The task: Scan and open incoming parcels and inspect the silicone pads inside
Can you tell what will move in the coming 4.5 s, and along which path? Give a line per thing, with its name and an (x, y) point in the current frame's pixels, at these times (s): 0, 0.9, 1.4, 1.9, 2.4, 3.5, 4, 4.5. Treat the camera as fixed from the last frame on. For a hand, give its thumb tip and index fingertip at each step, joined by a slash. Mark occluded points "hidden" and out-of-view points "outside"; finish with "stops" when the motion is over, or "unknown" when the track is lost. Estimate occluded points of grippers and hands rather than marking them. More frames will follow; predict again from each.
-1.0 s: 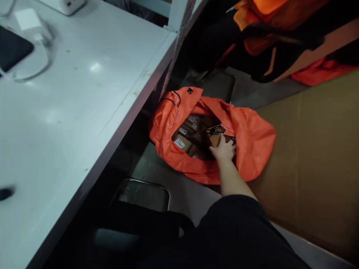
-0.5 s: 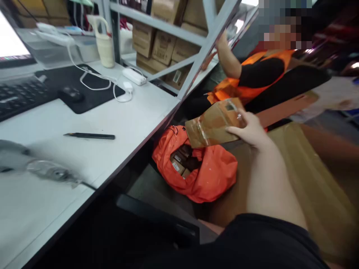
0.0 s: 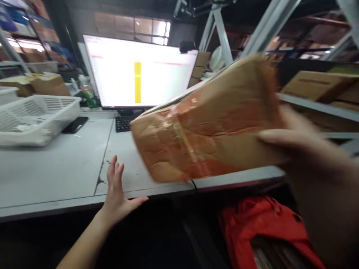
taped orange-brown cardboard box: (208, 123) (96, 147) (97, 145) (97, 147) (96, 147) (96, 147) (93, 156) (101, 176)
grey barcode scanner: (161, 149) (169, 146) (135, 169) (124, 188) (155, 153) (168, 158) stops
slim black craft knife: (200, 158) (200, 158) (200, 158) (200, 158) (200, 158) hidden (190, 149) (176, 154)
left hand: (145, 192)/(121, 165) (65, 143)/(66, 127) (66, 147)/(66, 127) (63, 148)/(67, 128) (71, 152)/(54, 126) (74, 152)/(54, 133) (55, 160)/(55, 135) (97, 180)/(83, 138)
right hand: (220, 129)/(208, 105) (164, 152)/(167, 137) (144, 189)/(131, 163) (144, 206)/(114, 190) (157, 165)/(151, 148) (168, 124)/(165, 120) (191, 150)/(188, 141) (176, 155)/(168, 147)

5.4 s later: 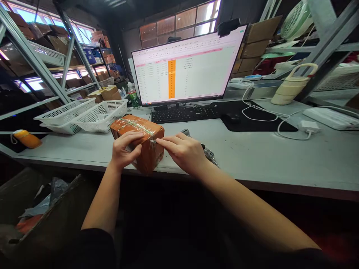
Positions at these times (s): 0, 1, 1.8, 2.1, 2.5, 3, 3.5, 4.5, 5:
taped orange-brown cardboard box: (140, 140) (139, 142) (141, 140) (140, 142) (139, 140) (140, 141) (139, 142) (140, 145) (133, 145)
slim black craft knife: (157, 140) (176, 142) (182, 138) (179, 140) (178, 141) (188, 135) (177, 144) (162, 169) (161, 141)
left hand: (140, 144)/(144, 136) (140, 142)/(141, 139) (143, 138)/(145, 136) (138, 140)/(141, 139) (138, 141)/(141, 140) (137, 141)/(140, 141) (136, 142)/(139, 142) (114, 128)/(119, 126) (123, 161)/(115, 154)
right hand: (166, 145)/(157, 140) (162, 142)/(154, 137) (168, 138)/(160, 135) (166, 140)/(157, 138) (165, 142)/(156, 138) (173, 136)/(164, 132) (163, 144)/(153, 139) (157, 156)/(155, 158) (160, 128)/(158, 130)

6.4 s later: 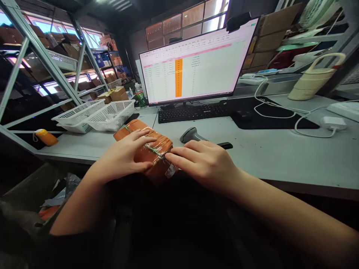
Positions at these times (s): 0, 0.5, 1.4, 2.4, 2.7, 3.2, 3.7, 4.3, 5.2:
taped orange-brown cardboard box: (148, 149) (141, 144) (136, 143) (141, 142) stops
slim black craft knife: (199, 151) (191, 154) (179, 150) (182, 141) (185, 137) (180, 142) (179, 140) (188, 134) (181, 133)
left hand: (150, 163)/(158, 142) (140, 157)/(149, 148) (138, 155)/(144, 152) (133, 150)/(148, 142) (138, 146)/(143, 139) (143, 149)/(142, 141) (141, 148)/(143, 143) (142, 145)/(147, 139) (142, 144)/(146, 139)
right hand: (176, 158)/(168, 156) (171, 158)/(165, 157) (153, 155)/(152, 157) (161, 145)/(160, 145) (168, 138)/(163, 137) (163, 145)/(158, 143) (158, 143)/(155, 142) (171, 135)/(166, 135) (161, 136)/(157, 136)

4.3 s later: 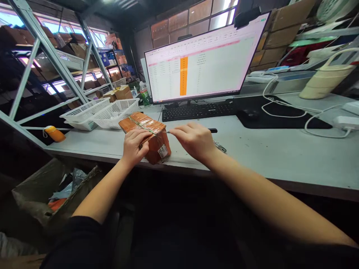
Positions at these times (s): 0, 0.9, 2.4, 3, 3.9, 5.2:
taped orange-brown cardboard box: (147, 136) (146, 136) (151, 144) (149, 143) (164, 143) (163, 147)
slim black craft knife: (192, 131) (186, 130) (171, 133) (166, 137) (225, 133) (225, 133)
left hand: (146, 141)/(152, 135) (146, 140)/(151, 135) (150, 159)/(147, 157) (151, 160)/(148, 158) (154, 142)/(152, 129) (144, 118)/(147, 116)
right hand: (175, 132)/(170, 131) (165, 132)/(161, 133) (152, 141)/(153, 144) (148, 144)/(152, 149) (216, 120)/(212, 116) (171, 149)/(169, 152)

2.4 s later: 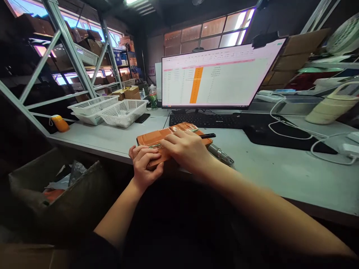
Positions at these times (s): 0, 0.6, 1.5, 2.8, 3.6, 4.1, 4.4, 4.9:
taped orange-brown cardboard box: (168, 145) (166, 144) (182, 145) (176, 150) (163, 142) (158, 138) (157, 139) (155, 140)
slim black craft knife: (199, 137) (193, 140) (247, 146) stops
clear zip bag with yellow silicone pad: hidden hidden hidden (175, 144) (175, 144) (164, 141) (160, 143) (172, 100)
left hand: (162, 160)/(159, 158) (163, 161)/(160, 159) (167, 145)/(166, 131) (157, 120)/(159, 118) (130, 158)/(133, 152) unknown
right hand: (167, 143)/(166, 146) (162, 146)/(165, 151) (227, 132)/(223, 127) (185, 153)/(183, 156) (184, 133)/(187, 133) (182, 134)/(175, 132) (172, 147)/(160, 131) (183, 78)/(183, 80)

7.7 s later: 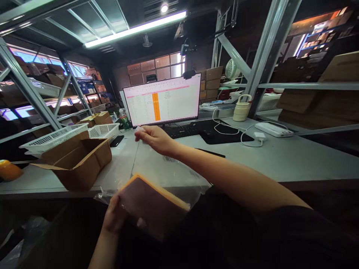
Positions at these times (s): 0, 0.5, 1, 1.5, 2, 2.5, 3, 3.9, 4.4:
clear zip bag with yellow silicone pad: (151, 196) (126, 154) (131, 173) (131, 174) (129, 182) (132, 190) (138, 191) (141, 188) (141, 188)
left hand: (116, 194)/(124, 189) (113, 174)/(117, 166) (145, 206)/(142, 200) (152, 206)/(148, 210) (118, 221)/(119, 225) (161, 182)/(150, 186) (157, 170)/(150, 176) (147, 154)/(147, 152) (123, 165)/(120, 160)
right hand: (132, 132)/(137, 141) (138, 145)/(142, 146) (149, 203)/(147, 198) (154, 201)/(156, 199) (162, 166)/(163, 165) (164, 167)/(164, 165) (162, 175)/(156, 170) (155, 180)/(149, 179) (139, 172)/(139, 168)

